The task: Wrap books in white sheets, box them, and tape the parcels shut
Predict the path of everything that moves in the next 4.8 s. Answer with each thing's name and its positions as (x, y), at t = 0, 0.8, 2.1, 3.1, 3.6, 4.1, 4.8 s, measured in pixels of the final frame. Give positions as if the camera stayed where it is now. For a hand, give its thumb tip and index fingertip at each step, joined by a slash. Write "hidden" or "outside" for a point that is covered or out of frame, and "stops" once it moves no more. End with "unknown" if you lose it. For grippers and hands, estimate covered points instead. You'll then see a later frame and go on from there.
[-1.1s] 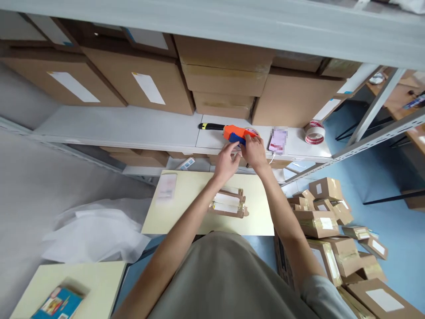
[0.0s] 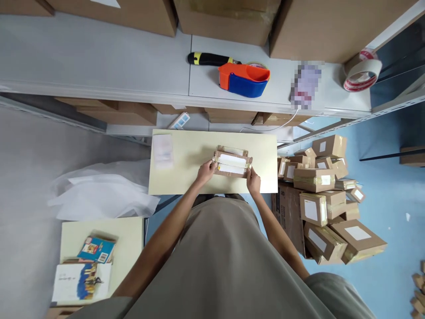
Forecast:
small cardboard box with white labels: (232, 163) (217, 162) (218, 156) (212, 157) (215, 163) (215, 162) (207, 158)
left hand: (216, 163)/(216, 168) (194, 170)/(196, 166) (197, 157)/(195, 153) (190, 162)/(189, 154) (188, 162)/(185, 160) (188, 161)/(191, 159) (164, 154)/(156, 154)
right hand: (248, 168)/(247, 167) (239, 167)/(237, 167) (232, 162)/(230, 156) (228, 143)/(229, 144) (233, 146)/(234, 147) (232, 149)/(232, 145) (192, 154)/(193, 148)

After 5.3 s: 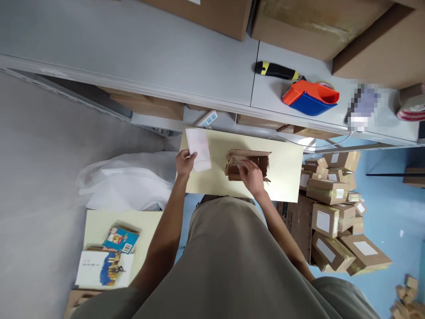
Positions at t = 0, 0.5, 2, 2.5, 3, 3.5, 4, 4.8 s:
small cardboard box with white labels: (247, 165) (276, 163) (246, 174) (244, 169) (241, 166) (238, 163) (242, 166) (245, 165)
book wrapped in white sheet: (199, 149) (252, 163) (253, 159) (250, 160) (241, 158) (236, 163) (241, 166) (241, 166)
left hand: (196, 153)/(193, 153) (245, 167)/(241, 163) (230, 161)/(228, 158) (225, 165)/(226, 157) (219, 160)/(220, 158) (216, 161)/(216, 160) (224, 159)/(223, 158) (232, 175)/(224, 158)
right hand: (239, 166)/(236, 162) (262, 176)/(254, 167) (269, 164)/(263, 159) (264, 165)/(260, 160) (257, 163)/(253, 159) (251, 163)/(244, 159) (259, 172)/(257, 164) (255, 175)/(263, 158)

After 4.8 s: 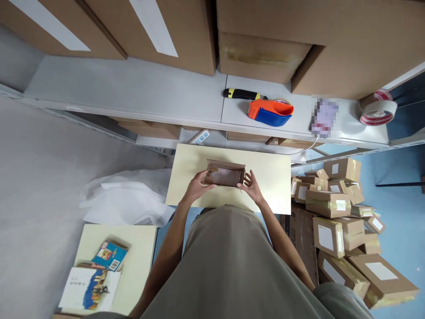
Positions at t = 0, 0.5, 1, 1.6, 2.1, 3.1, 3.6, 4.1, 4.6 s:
small cardboard box with white labels: (224, 175) (226, 177) (227, 176) (229, 177) (238, 180) (235, 179) stops
orange and blue tape dispenser: (271, 112) (271, 112) (271, 112) (271, 112) (271, 112) (268, 113) (259, 120) (255, 179) (253, 192)
left hand: (215, 185)/(209, 170) (216, 188)/(211, 173) (214, 178)/(206, 163) (214, 178)/(215, 172) (223, 180)/(224, 175) (241, 149)/(244, 141) (257, 150)/(258, 138) (254, 197)/(252, 191) (243, 188)/(242, 182)
right hand: (237, 185)/(249, 169) (249, 176)/(250, 174) (235, 182)/(236, 175) (244, 177)/(243, 173) (254, 180)/(253, 178) (275, 132)/(278, 118) (261, 135)/(265, 127) (256, 192)/(256, 185) (253, 205)/(255, 195)

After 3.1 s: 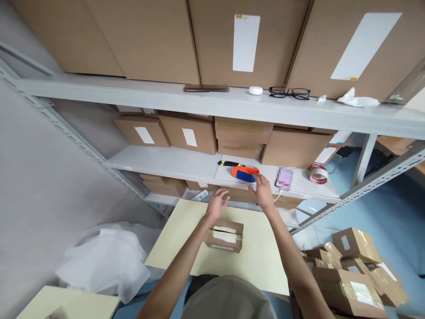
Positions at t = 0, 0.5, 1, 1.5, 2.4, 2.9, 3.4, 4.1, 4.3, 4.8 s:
orange and blue tape dispenser: (245, 174) (241, 178) (236, 223) (235, 239) (236, 232) (213, 220) (214, 219) (237, 232) (240, 238) (245, 239)
left hand: (227, 197)/(230, 192) (234, 195)/(235, 187) (232, 237)/(232, 233) (221, 224)/(223, 223) (204, 229)/(207, 234) (209, 225)/(210, 230) (211, 232)/(210, 222) (217, 242)/(219, 232) (220, 237)/(216, 232) (214, 234)/(214, 237)
right hand: (248, 184)/(249, 175) (240, 187)/(243, 182) (233, 231)/(236, 228) (231, 247)/(237, 242) (225, 232)/(240, 234) (200, 217)/(217, 222) (201, 217)/(217, 221) (229, 231)/(241, 233) (233, 235)/(239, 234) (238, 240)/(251, 243)

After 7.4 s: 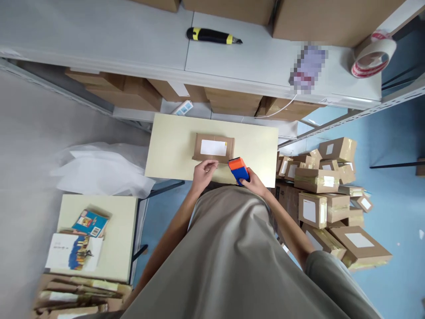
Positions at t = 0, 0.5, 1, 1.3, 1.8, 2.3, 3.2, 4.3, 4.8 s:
orange and blue tape dispenser: (239, 171) (240, 181) (238, 203) (236, 229) (236, 257) (235, 253) (271, 203) (263, 192) (256, 190)
left hand: (217, 163)/(217, 163) (225, 173)/(226, 172) (220, 207)/(220, 206) (214, 237)/(217, 234) (212, 282)/(214, 272) (216, 272)/(218, 261) (273, 201)/(272, 202) (260, 185)/(259, 187) (250, 182)/(249, 183)
right hand: (239, 179)/(239, 174) (239, 187)/(242, 185) (235, 214)/(239, 207) (234, 243)/(239, 231) (232, 274)/(239, 258) (232, 270)/(243, 256) (272, 215)/(276, 206) (261, 203)/(266, 194) (254, 200)/(260, 191)

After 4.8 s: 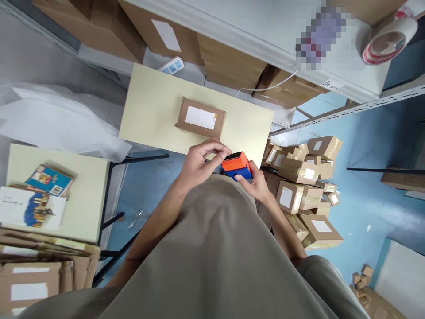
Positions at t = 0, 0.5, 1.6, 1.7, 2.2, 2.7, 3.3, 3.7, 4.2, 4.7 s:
orange and blue tape dispenser: (237, 167) (236, 164) (234, 163) (234, 163) (235, 164) (234, 165) (230, 169) (227, 172) (224, 173) (237, 162)
left hand: (230, 153)/(230, 155) (228, 147)/(229, 150) (216, 134)/(218, 129) (220, 140)/(220, 128) (225, 143)/(222, 131) (222, 146)/(222, 135) (218, 148)/(218, 138) (210, 150)/(212, 143) (211, 165)/(205, 162) (207, 145)/(204, 146)
right hand: (233, 176)/(241, 169) (232, 174)/(241, 169) (231, 175)/(241, 169) (231, 174)/(241, 168) (232, 174)/(241, 169) (231, 175)/(240, 170) (227, 181)/(237, 172) (224, 185)/(235, 175) (222, 185)/(229, 172) (236, 168)/(243, 162)

